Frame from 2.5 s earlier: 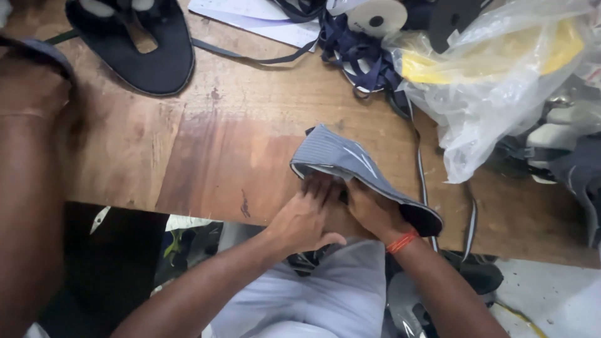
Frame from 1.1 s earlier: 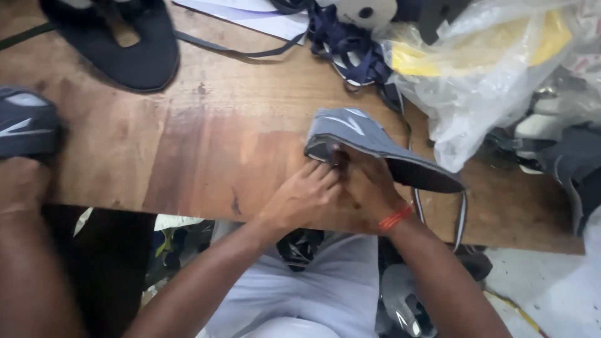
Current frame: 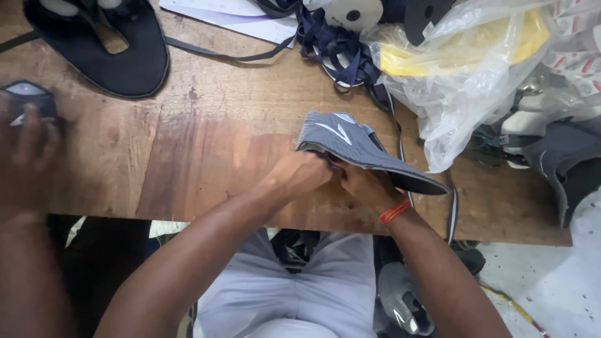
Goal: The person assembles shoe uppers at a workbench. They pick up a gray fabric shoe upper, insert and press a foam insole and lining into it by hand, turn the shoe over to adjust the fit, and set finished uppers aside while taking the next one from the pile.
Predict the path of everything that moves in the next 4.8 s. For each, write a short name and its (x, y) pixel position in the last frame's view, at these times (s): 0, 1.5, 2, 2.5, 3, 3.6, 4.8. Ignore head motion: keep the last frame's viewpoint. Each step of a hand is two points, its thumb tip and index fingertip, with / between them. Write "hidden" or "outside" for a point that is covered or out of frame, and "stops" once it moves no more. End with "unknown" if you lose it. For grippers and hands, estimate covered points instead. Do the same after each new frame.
gray fabric shoe upper: (362, 152) (355, 153) (359, 154) (352, 144) (349, 140) (346, 136) (299, 137)
left hand: (316, 173)/(314, 177) (311, 174)/(313, 172) (305, 191)/(304, 180) (305, 196)/(305, 178) (306, 202)/(301, 187) (304, 207)/(303, 194) (261, 162)/(265, 159)
right hand: (342, 174)/(332, 158) (339, 173)/(334, 153) (331, 177)/(325, 155) (316, 160)/(308, 146) (324, 161)/(323, 142) (305, 157)/(304, 146) (269, 190)/(273, 157)

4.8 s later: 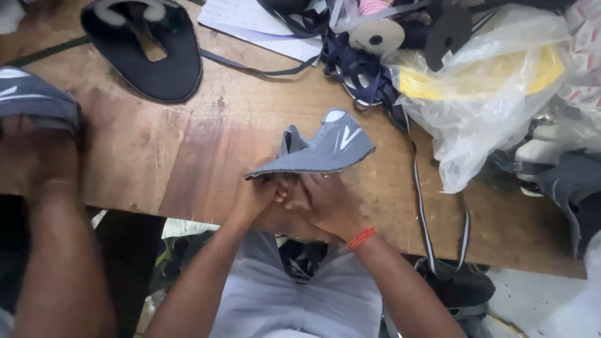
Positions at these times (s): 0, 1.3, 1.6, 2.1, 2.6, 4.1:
gray fabric shoe upper: (317, 152) (354, 204) (345, 211) (348, 212) (369, 214) hidden
left hand: (279, 175)/(283, 171) (359, 273)/(346, 222) (366, 305)/(353, 251) (367, 303)/(368, 282) (378, 289)/(360, 272) (283, 129)/(272, 108)
right hand: (287, 203)/(293, 171) (422, 209)/(374, 188) (415, 204)/(377, 218) (435, 201)/(409, 240) (442, 214)/(400, 210) (318, 157)/(317, 158)

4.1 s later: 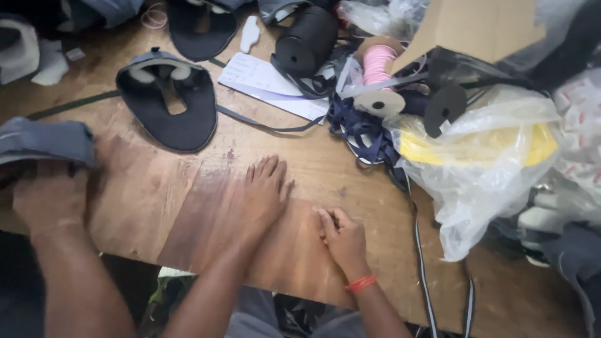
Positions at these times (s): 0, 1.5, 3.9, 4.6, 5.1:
gray fabric shoe upper: hidden hidden outside (297, 190) (344, 301)
shoe upper with black lining and foam collar: hidden hidden outside (352, 111) (352, 111)
left hand: (291, 181)/(282, 161) (293, 174)/(283, 155) (120, 99)/(124, 82) (294, 245)/(280, 215) (293, 333)/(317, 319)
right hand: (323, 212)/(321, 212) (328, 208)/(327, 210) (353, 17)/(356, 15) (344, 248)/(331, 226) (383, 283)/(372, 254)

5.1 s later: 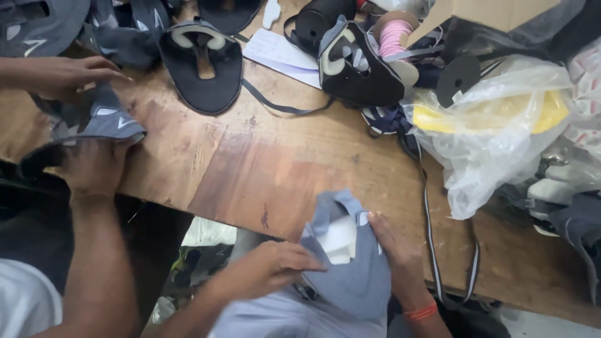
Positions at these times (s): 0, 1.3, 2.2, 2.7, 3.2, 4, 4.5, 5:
gray fabric shoe upper: (346, 252) (330, 175) (341, 167) (349, 179) (346, 173) (354, 164) (372, 179) (371, 178)
left hand: (299, 273)/(320, 263) (341, 271)/(346, 277) (315, 197)/(323, 179) (324, 205)/(326, 198) (340, 208)/(342, 180) (343, 205)/(338, 186) (329, 183)/(327, 170) (338, 181)/(340, 173)
right hand: (383, 240)/(374, 213) (364, 198)/(361, 186) (343, 198)/(346, 188) (345, 202)/(350, 188) (350, 192)/(353, 190) (351, 187)/(353, 182) (365, 195)/(366, 194) (354, 192)/(350, 187)

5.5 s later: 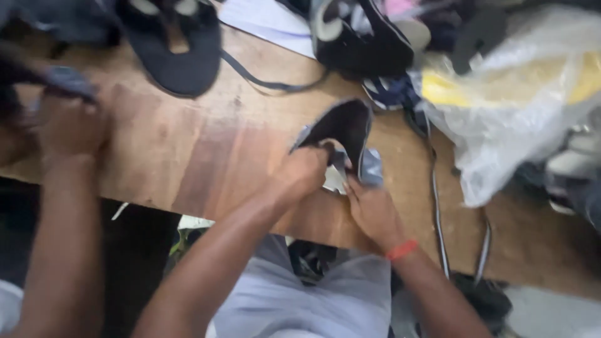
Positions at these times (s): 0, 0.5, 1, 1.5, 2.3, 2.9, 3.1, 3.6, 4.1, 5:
gray fabric shoe upper: (338, 143) (338, 147) (345, 156) (344, 155) (342, 184) (342, 185) (346, 186) (349, 180) (355, 173) (296, 178)
left hand: (319, 159)/(325, 152) (314, 175)/(325, 151) (318, 190)/(326, 182) (330, 190)/(335, 170) (323, 212)/(333, 190) (327, 232)/(335, 210) (328, 232)/(336, 209) (329, 223)/(337, 206) (354, 208)/(351, 196) (319, 176)/(323, 164)
right hand: (343, 184)/(342, 171) (350, 183)/(345, 168) (345, 194)/(350, 162) (348, 196)/(343, 168) (357, 209)/(344, 185) (352, 211)/(356, 206) (357, 206)/(356, 197) (361, 200)/(364, 205) (322, 204)/(326, 177) (329, 189)/(326, 182)

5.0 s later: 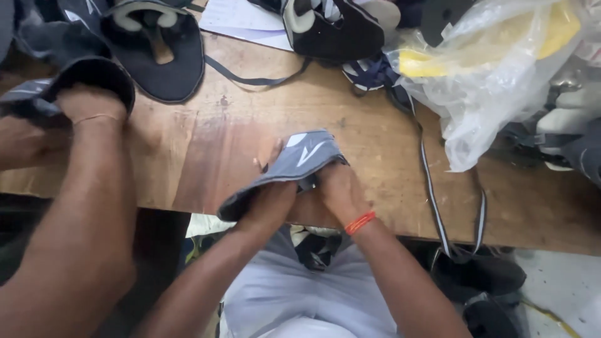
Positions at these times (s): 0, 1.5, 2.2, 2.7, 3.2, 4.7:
gray fabric shoe upper: (289, 169) (310, 171) (314, 165) (317, 156) (294, 148) (341, 160)
left hand: (312, 166)/(315, 154) (323, 185)/(319, 155) (312, 185)/(316, 170) (315, 201)/(319, 187) (318, 181)/(310, 155) (319, 167)/(322, 154)
right hand: (322, 178)/(318, 171) (315, 201)/(326, 172) (325, 178)/(323, 163) (320, 183)/(311, 161) (339, 141)/(325, 119) (327, 164)/(327, 140)

